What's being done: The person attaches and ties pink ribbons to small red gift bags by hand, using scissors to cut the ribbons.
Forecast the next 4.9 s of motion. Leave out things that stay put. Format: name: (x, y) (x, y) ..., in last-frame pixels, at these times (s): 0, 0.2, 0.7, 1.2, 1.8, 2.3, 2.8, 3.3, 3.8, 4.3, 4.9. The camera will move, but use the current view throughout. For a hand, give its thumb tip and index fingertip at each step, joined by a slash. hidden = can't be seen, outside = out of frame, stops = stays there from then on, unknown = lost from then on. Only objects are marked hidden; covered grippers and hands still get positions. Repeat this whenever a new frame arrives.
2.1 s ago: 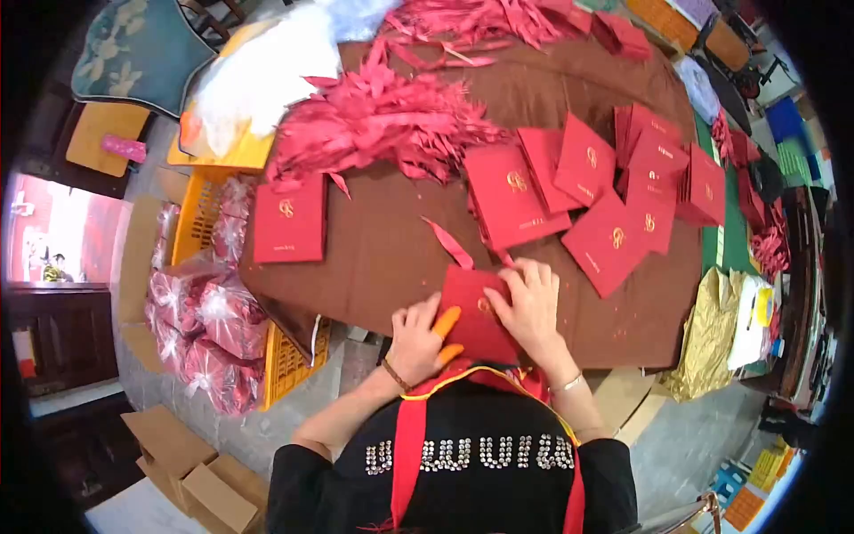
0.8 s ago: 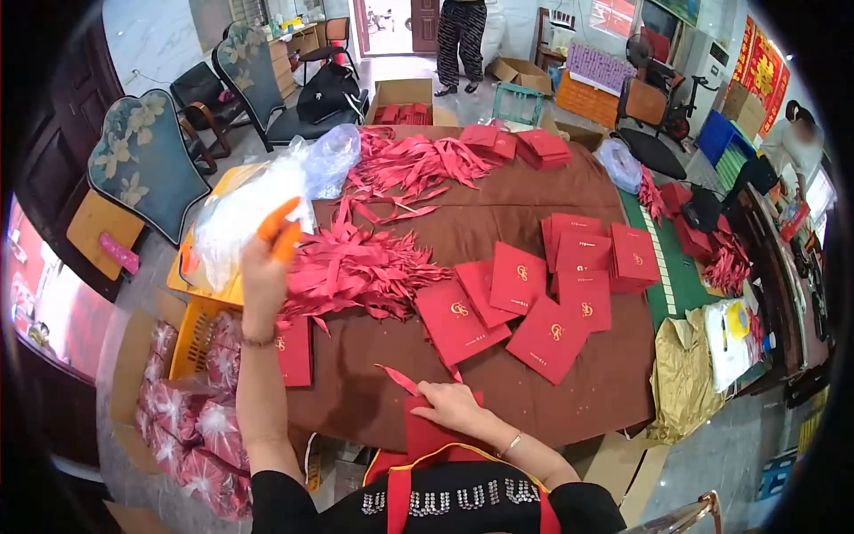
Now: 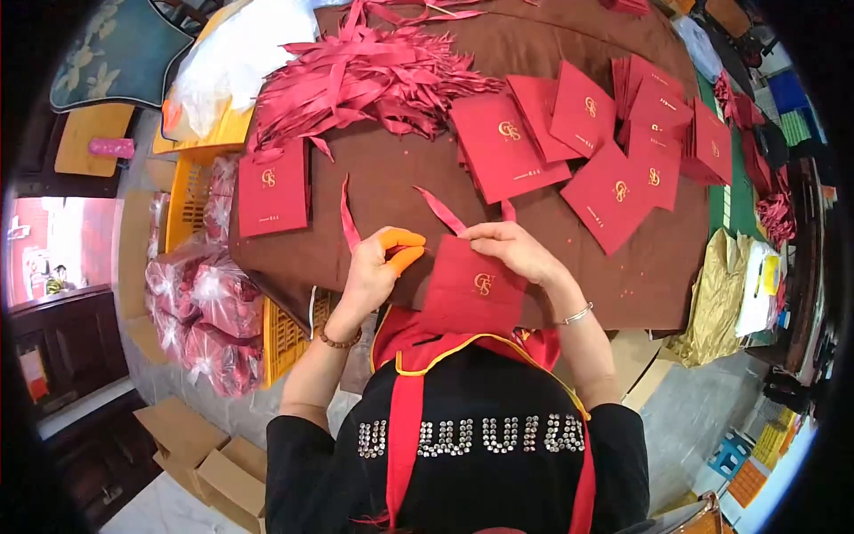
red gift bag with ribbon handle: (475, 286) (473, 288) (475, 293) (480, 293) (480, 294) (468, 292) (466, 293) (471, 296) (470, 296) (469, 292) (459, 297)
pink ribbon: (355, 243) (362, 255) (370, 268) (372, 268) (363, 264) (360, 262) (356, 267) (363, 267) (360, 274) (352, 268) (346, 265)
left hand: (415, 247)/(419, 238) (431, 252)/(434, 239) (448, 260)/(450, 251) (451, 258)/(453, 252) (451, 266)/(450, 260) (454, 265)/(451, 257) (446, 272)/(442, 265) (450, 272)/(451, 260) (450, 276)/(450, 263) (445, 278)/(446, 263) (443, 257)/(441, 249)
right hand: (473, 245)/(458, 241) (480, 243)/(464, 239) (475, 249)/(461, 244) (473, 248)/(463, 243) (468, 249)/(459, 243) (463, 257)/(452, 248) (462, 253)/(450, 245) (459, 261)/(445, 248) (458, 264)/(447, 256) (456, 258)/(445, 250) (452, 268)/(450, 252)

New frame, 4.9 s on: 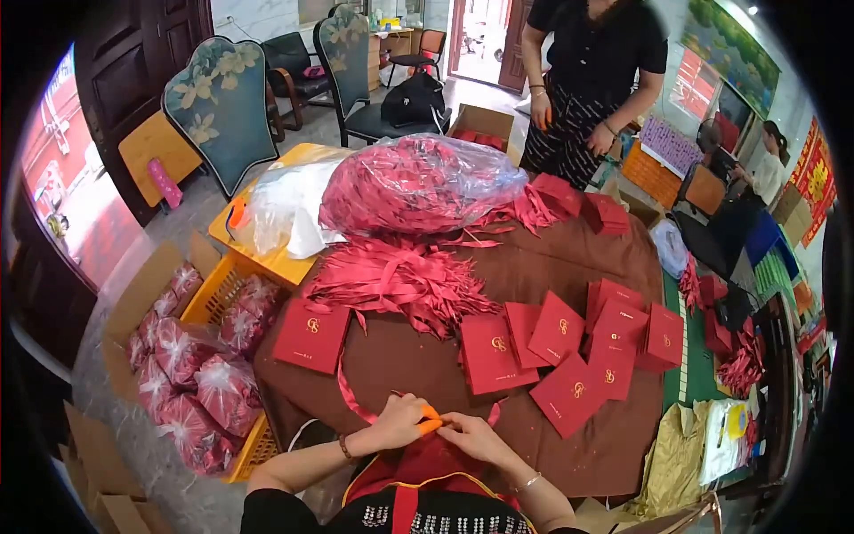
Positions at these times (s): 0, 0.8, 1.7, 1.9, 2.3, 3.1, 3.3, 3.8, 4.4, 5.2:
red gift bag with ribbon handle: (440, 454) (430, 457) (427, 462) (429, 462) (421, 467) (436, 464) (437, 463) (444, 450) (452, 455) (447, 459)
pink ribbon: (360, 411) (379, 427) (381, 429) (377, 429) (386, 441) (385, 436) (386, 434) (416, 418) (401, 407) (404, 429)
left hand: (435, 423)/(434, 418) (437, 422)/(440, 420) (426, 436)/(429, 435) (432, 432)/(438, 428) (421, 440)/(425, 439) (429, 441)/(429, 440) (436, 435)/(435, 435) (412, 365)/(414, 356) (356, 395)/(371, 389) (454, 438)/(459, 431)
right hand: (440, 433)/(439, 423) (430, 440)/(438, 428) (426, 450)/(432, 437) (430, 446)/(433, 434) (426, 453)/(430, 449) (442, 448)/(439, 442) (446, 446)/(442, 440) (457, 430)/(457, 416) (484, 447)/(490, 433) (474, 436)/(471, 440)

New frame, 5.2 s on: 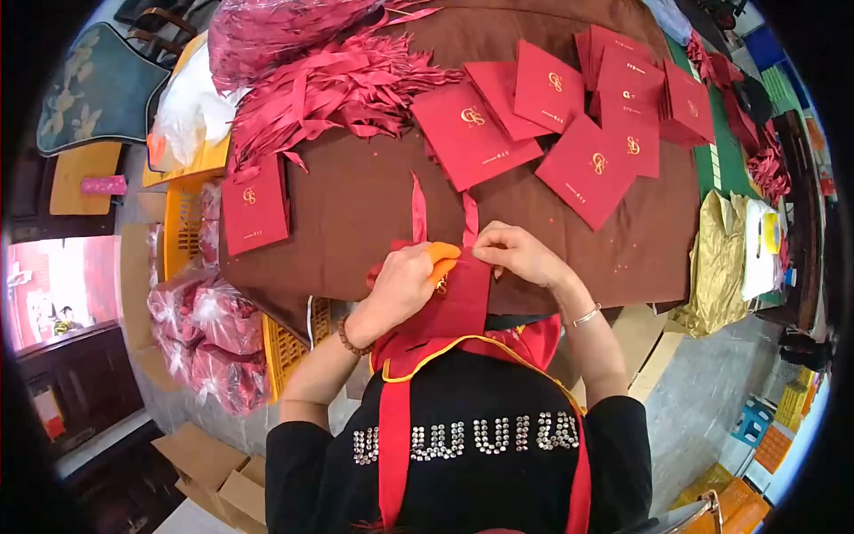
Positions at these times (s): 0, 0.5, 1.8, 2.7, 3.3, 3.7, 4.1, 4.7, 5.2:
red gift bag with ribbon handle: (450, 294) (452, 294) (423, 308) (429, 310) (428, 311) (428, 308) (418, 306) stops
pink ribbon: (379, 274) (375, 266) (381, 307) (385, 295) (389, 295) (421, 314) (423, 330) (423, 323) (423, 317)
left hand: (448, 264)/(452, 252) (448, 274)/(452, 264) (430, 253)/(434, 254) (442, 271)/(444, 276) (443, 280)/(444, 287) (444, 247)/(442, 247) (424, 224)/(430, 227) (400, 244)/(413, 227) (423, 217)/(433, 215)
right hand: (476, 252)/(475, 257) (476, 268)/(479, 260) (441, 290)/(455, 276) (445, 285)/(462, 268) (440, 292)/(461, 273) (453, 291)/(458, 277) (451, 300)/(455, 284) stops

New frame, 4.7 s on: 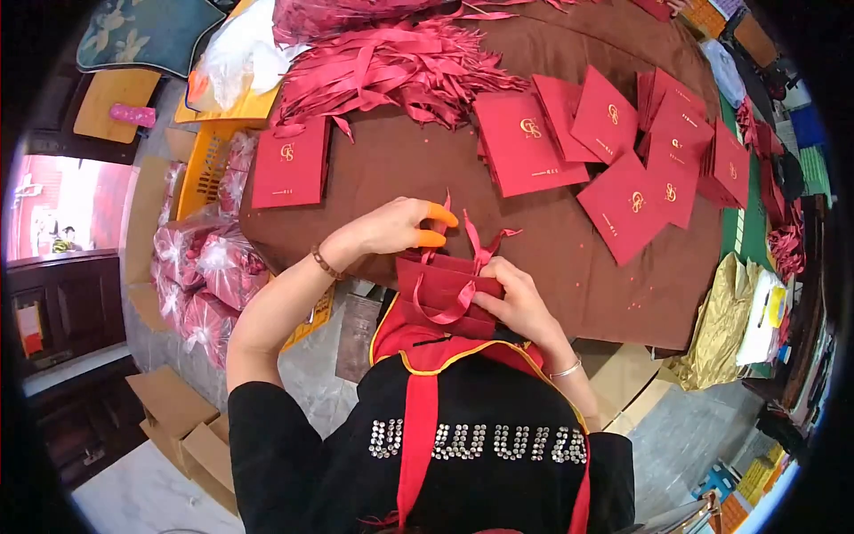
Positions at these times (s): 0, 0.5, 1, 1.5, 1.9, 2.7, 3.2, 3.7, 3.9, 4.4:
red gift bag with ribbon handle: (447, 296) (443, 295) (446, 294) (446, 294) (464, 239) (211, 134) (281, 164) (294, 172) stops
pink ribbon: (440, 318) (443, 312) (446, 307) (445, 277) (496, 201) (149, 116) (257, 137) (262, 139) (264, 140) (269, 142)
left hand: (435, 235)/(452, 221) (468, 213)/(475, 214) (486, 221)/(485, 232) (474, 175)/(474, 190) (384, 198)/(410, 182) (225, 171)/(207, 145) (322, 185)/(302, 159) (290, 159)/(271, 141) (288, 164)/(252, 151) (284, 166)/(244, 153)
right hand: (474, 297)/(480, 280) (471, 300)/(480, 284) (475, 296)/(481, 280) (473, 299)/(484, 281) (503, 245)/(523, 212) (468, 232)/(467, 212) (504, 235)/(501, 222) (495, 234)/(492, 221) (420, 228)/(413, 214) (334, 258)/(341, 182)

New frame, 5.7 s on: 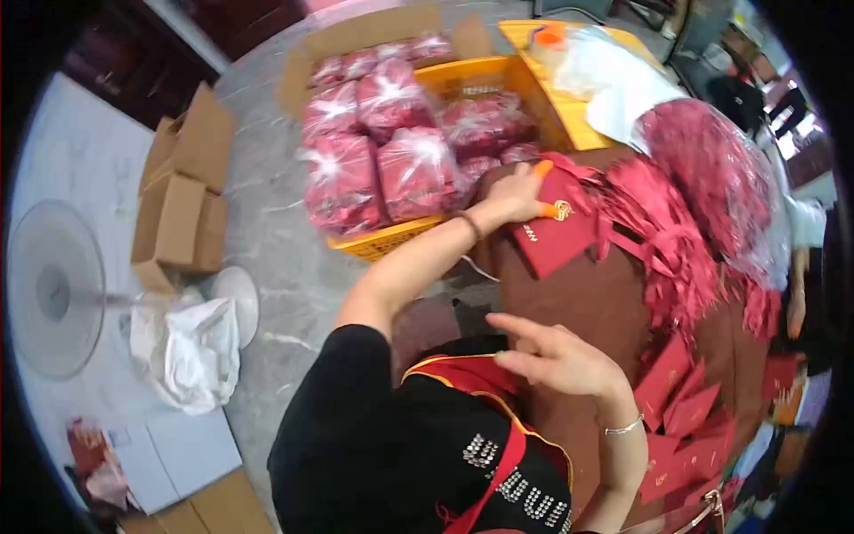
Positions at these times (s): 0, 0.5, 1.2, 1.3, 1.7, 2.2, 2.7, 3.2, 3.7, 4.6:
red gift bag with ribbon handle: (554, 220) (554, 220) (554, 220) (554, 220) (536, 209) (526, 217) (577, 197) (572, 186) stops
pink ribbon: (620, 212) (620, 212) (620, 212) (620, 212) (599, 206) (579, 216) (614, 184) (618, 187) stops
small stack of red gift bags: (552, 226) (552, 226) (552, 226) (552, 226) (535, 215) (525, 222) (576, 201) (568, 189) stops
loose pink ribbon: hidden (601, 228) (601, 228) (601, 228) (601, 228) (595, 220) (700, 196) (651, 289) (622, 268) (622, 268)
left hand: (555, 215)/(544, 162) (536, 192)/(549, 165) (558, 191)/(569, 168) (573, 194)/(583, 171) (538, 185)/(552, 166) (532, 188)/(550, 170) (577, 165)/(583, 153) (716, 270)/(737, 230) (691, 309)/(707, 300) (699, 365)/(710, 358)
right hand: (499, 362)/(489, 311) (450, 410)/(411, 336) (596, 378)/(595, 358) (606, 386)/(605, 367) (615, 269)/(618, 243) (644, 221)/(640, 217) (728, 208)/(723, 203) (699, 263)/(677, 264) (638, 441)/(642, 431) (642, 424)/(647, 420)

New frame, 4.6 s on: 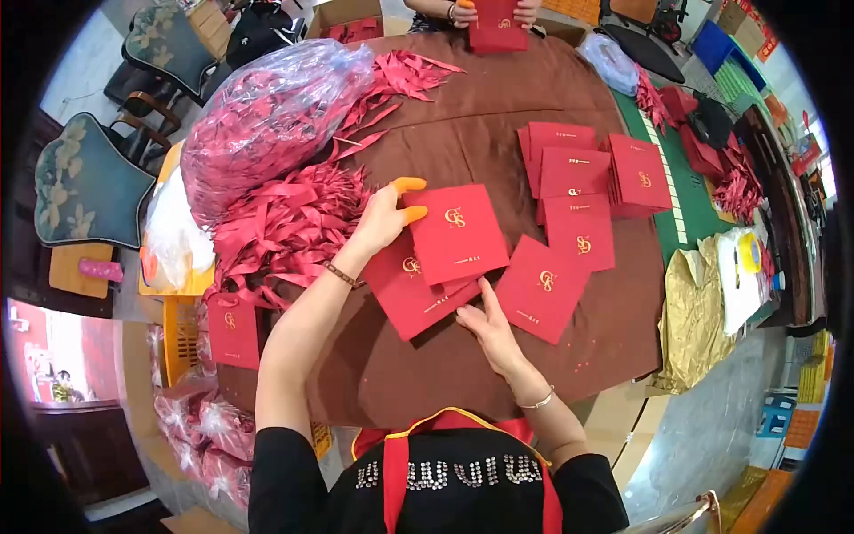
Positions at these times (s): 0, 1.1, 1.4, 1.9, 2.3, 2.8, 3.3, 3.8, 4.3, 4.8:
thick stack of flat red gift bags: (440, 260) (420, 269) (409, 272) (446, 304) (449, 330) (469, 319) (458, 328) (455, 330) (443, 296) (431, 299)
left hand: (418, 211)/(418, 187) (370, 251)/(365, 228) (391, 293)/(367, 264) (412, 342)/(385, 288) (411, 333)/(391, 293) (401, 359)/(405, 323) (416, 387)/(398, 326) (411, 394)/(392, 332) (391, 357)/(391, 318) (412, 355)/(391, 324)
right hand: (462, 311)/(479, 281) (488, 308)/(501, 272) (422, 253)/(452, 218) (447, 330)/(499, 261) (462, 329)/(482, 282) (446, 324)/(420, 315) (445, 322)/(416, 312) (456, 328)/(421, 314) (467, 316)/(425, 304) (457, 322)/(421, 304)

